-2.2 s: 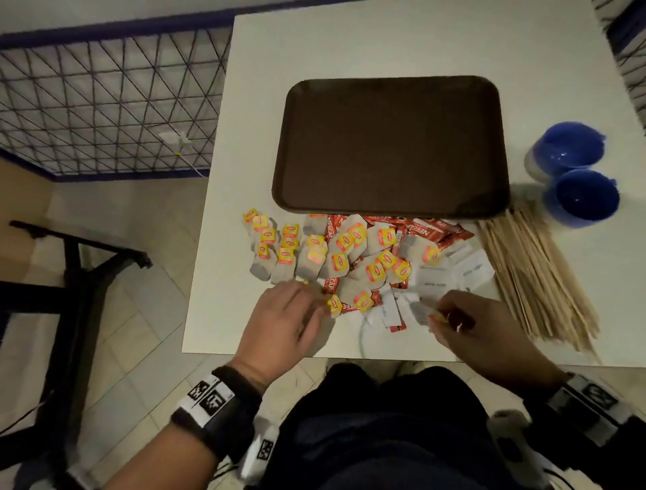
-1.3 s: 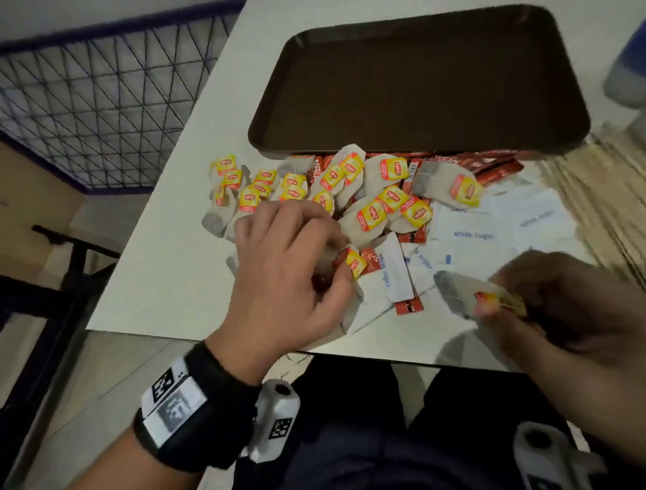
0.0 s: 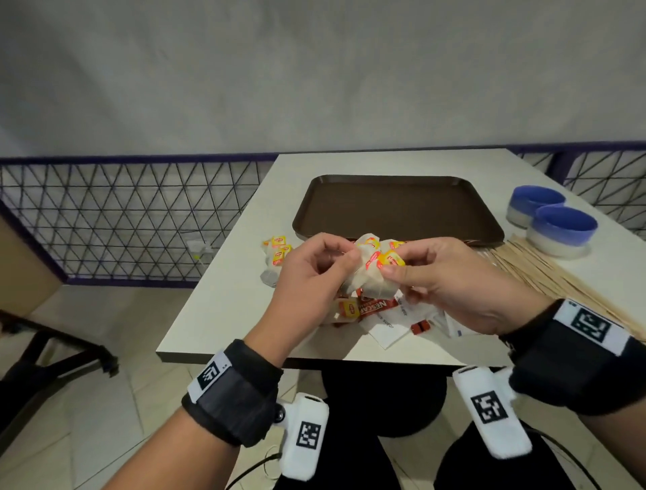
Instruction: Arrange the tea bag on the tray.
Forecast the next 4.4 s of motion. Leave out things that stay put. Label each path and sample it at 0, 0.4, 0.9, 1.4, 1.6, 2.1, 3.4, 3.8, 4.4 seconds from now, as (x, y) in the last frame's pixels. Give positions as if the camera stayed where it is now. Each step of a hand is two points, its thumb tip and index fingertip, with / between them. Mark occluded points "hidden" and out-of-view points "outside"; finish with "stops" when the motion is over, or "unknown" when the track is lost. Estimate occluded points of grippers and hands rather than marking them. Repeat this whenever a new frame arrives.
tea bag with yellow tag: (384, 276) (387, 289) (407, 309) (419, 319) (418, 320) (417, 321) (399, 310) (401, 314) (408, 293)
tea bag with yellow tag: (349, 293) (359, 297) (371, 297) (384, 315) (384, 317) (381, 317) (371, 315) (370, 320) (381, 294)
left hand: (355, 254)/(357, 255) (357, 273)/(360, 272) (375, 304)/(381, 281) (391, 319)/(400, 306) (387, 321)/(397, 308) (389, 323)/(396, 312) (360, 299)/(373, 299) (362, 303)/(376, 306) (390, 323)/(376, 312)
right hand: (383, 271)/(375, 274) (387, 283)/(378, 281) (404, 302)/(391, 286) (415, 310)/(401, 289) (415, 312)/(402, 295) (411, 313)/(401, 298) (391, 302)/(386, 302) (392, 305)/(388, 311) (396, 285)/(393, 296)

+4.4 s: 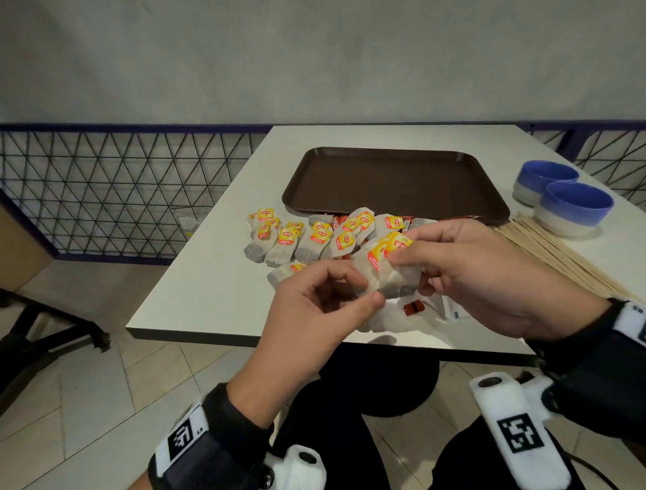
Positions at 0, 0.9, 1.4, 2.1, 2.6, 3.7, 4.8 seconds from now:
tea bag with yellow tag: (401, 269) (405, 284) (407, 286) (409, 288) (408, 293) (377, 269) (353, 263)
tea bag with yellow tag: (370, 269) (374, 272) (373, 276) (373, 273) (372, 278) (353, 306) (320, 279)
left hand: (379, 301)/(364, 288) (356, 284)/(360, 275) (360, 292)/(356, 266) (366, 301)/(362, 262) (356, 294)/(364, 270) (366, 276)/(370, 271) (334, 266)/(337, 266)
right hand: (388, 259)/(384, 272) (395, 266)/(391, 268) (393, 269)/(383, 269) (394, 269)/(386, 268) (394, 280)/(387, 259) (379, 263)/(373, 240) (351, 246)/(342, 242)

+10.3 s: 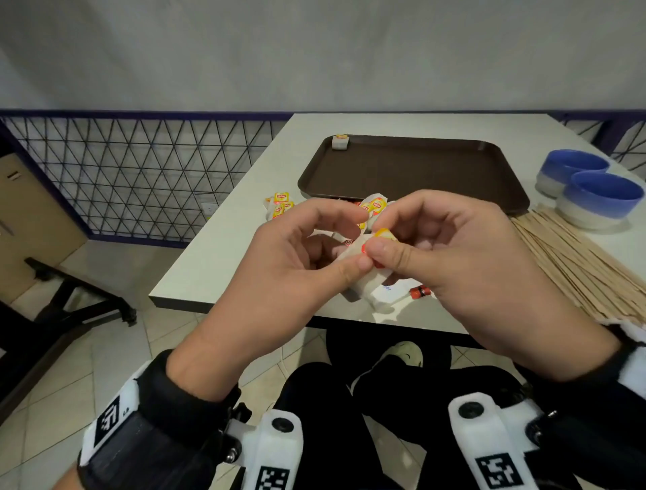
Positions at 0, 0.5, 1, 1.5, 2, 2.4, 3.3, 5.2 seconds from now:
tea bag with yellow tag: (367, 267) (374, 264) (365, 265) (370, 251) (368, 248) (366, 242) (382, 253) hidden
left hand: (370, 257)/(368, 220) (365, 261)/(356, 216) (357, 257)/(356, 248) (367, 252)/(364, 248) (359, 252)/(361, 248) (349, 250)/(354, 244) (335, 259)/(336, 235) unknown
right hand: (369, 246)/(375, 235) (383, 242)/(405, 230) (378, 249)/(379, 237) (375, 237)/(379, 224) (373, 232)/(374, 224) (365, 225)/(361, 206) (368, 253)/(370, 252) unknown

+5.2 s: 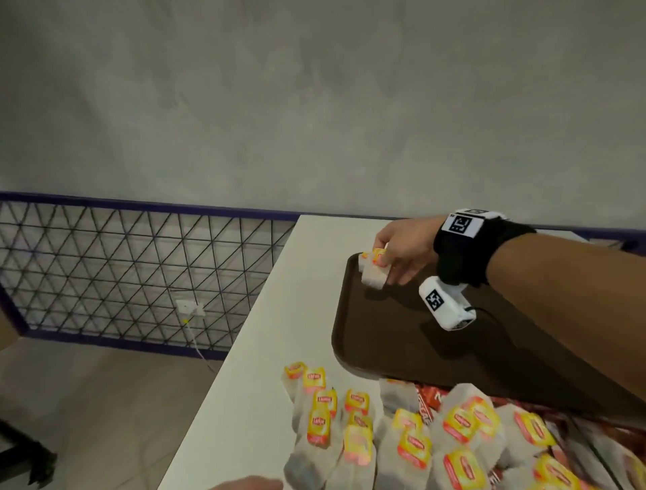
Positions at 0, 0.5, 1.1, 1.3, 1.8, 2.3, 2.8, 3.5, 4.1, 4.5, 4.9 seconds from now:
tea bag with yellow tag: outside outside outside outside outside outside outside outside (309, 432) (328, 432) (337, 459)
tea bag with yellow tag: hidden hidden hidden hidden hidden hidden (403, 487) outside outside outside outside

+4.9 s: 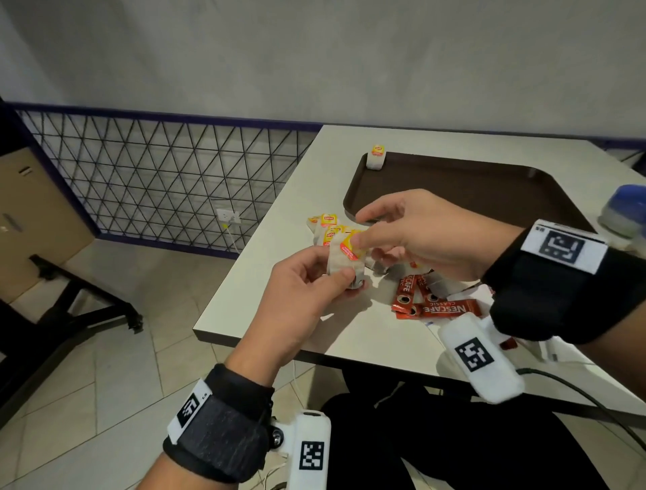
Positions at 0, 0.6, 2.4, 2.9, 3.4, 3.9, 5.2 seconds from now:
left hand: (348, 274)/(352, 259) (340, 267)/(342, 243) unknown
right hand: (351, 247)/(352, 229) (361, 252)/(364, 251) unknown

